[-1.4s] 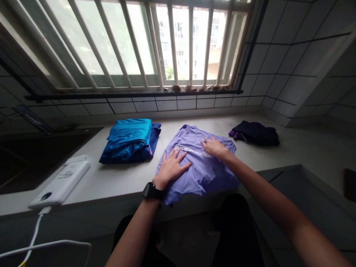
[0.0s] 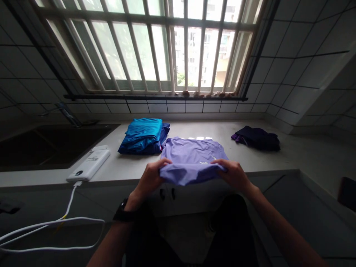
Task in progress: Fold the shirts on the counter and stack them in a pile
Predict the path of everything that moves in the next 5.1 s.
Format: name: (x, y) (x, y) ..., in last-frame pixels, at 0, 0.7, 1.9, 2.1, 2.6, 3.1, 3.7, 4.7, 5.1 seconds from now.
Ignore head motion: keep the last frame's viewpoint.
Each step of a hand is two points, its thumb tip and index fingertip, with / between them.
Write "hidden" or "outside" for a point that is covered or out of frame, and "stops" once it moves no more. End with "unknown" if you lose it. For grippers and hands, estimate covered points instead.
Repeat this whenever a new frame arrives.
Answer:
lavender T-shirt: (194, 159) (196, 154) (191, 154) (194, 157) (191, 157) (190, 148) (187, 159) (145, 128) (146, 129)
left hand: (171, 168)/(172, 166) (179, 146)/(176, 144) (184, 158)/(181, 154) (191, 178)/(188, 165) (171, 170)/(179, 167) (190, 149)/(192, 143) (187, 183)/(183, 157) (140, 143)/(145, 132) (140, 143)/(143, 132)
right hand: (214, 166)/(210, 163) (211, 153)/(213, 147) (201, 154)/(197, 148) (205, 147)/(198, 144) (208, 173)/(199, 169) (195, 148)/(193, 140) (194, 154)/(199, 152) (153, 141)/(150, 132) (154, 145)/(151, 137)

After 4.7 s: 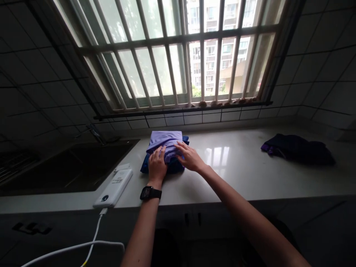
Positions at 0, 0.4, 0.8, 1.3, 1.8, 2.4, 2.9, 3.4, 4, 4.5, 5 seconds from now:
navy T-shirt with patterned shoulders: (299, 149) (299, 149) (299, 149) (299, 149) (299, 149) (299, 149) (299, 149) (290, 145) (218, 168) (216, 164) (216, 165)
left hand: (162, 160)/(166, 148) (162, 160)/(164, 148) (165, 160)/(164, 147) (204, 158)/(208, 148) (201, 161)/(205, 152) (201, 160)/(204, 153) (201, 161)/(204, 153) (201, 162)/(205, 155) (207, 162)/(208, 158) (218, 169)/(215, 151) (212, 166)/(211, 161)
right hand: (176, 158)/(172, 148) (177, 163)/(174, 154) (226, 159)/(221, 161) (225, 158)/(222, 162) (225, 158)/(224, 162) (225, 158)/(224, 162) (259, 141)/(256, 144) (281, 129)/(282, 132) (215, 154)/(210, 154) (217, 161)/(214, 144) (216, 159)/(212, 151)

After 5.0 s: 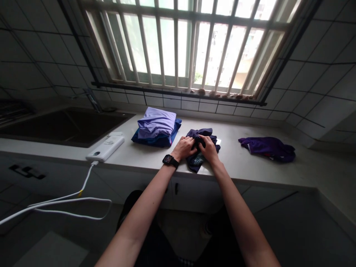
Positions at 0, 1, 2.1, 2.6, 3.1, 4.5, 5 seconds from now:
navy T-shirt with patterned shoulders: (199, 148) (196, 149) (199, 137) (195, 155) (182, 151) (191, 151) (200, 151)
left hand: (195, 148)/(195, 144) (182, 130)/(183, 134) (159, 117)/(153, 105) (173, 128)/(173, 122) (202, 163)/(200, 153) (169, 122)/(172, 123) (176, 118)/(169, 117)

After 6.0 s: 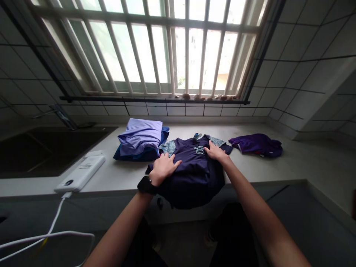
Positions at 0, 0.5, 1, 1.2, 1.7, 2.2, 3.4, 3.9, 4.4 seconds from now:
navy T-shirt with patterned shoulders: (190, 170) (195, 172) (199, 173) (197, 169) (196, 169) (199, 168) stops
left hand: (180, 162)/(174, 159) (173, 169)/(171, 167) (176, 151)/(178, 150) (173, 147)/(175, 146) (179, 149)/(180, 146) stops
right hand: (204, 147)/(209, 142) (210, 148)/(210, 148) (211, 143)/(209, 142) (210, 142)/(210, 139) (208, 143)/(208, 139) (208, 143)/(210, 138) (227, 146)/(227, 144) (231, 145)/(234, 138) unknown

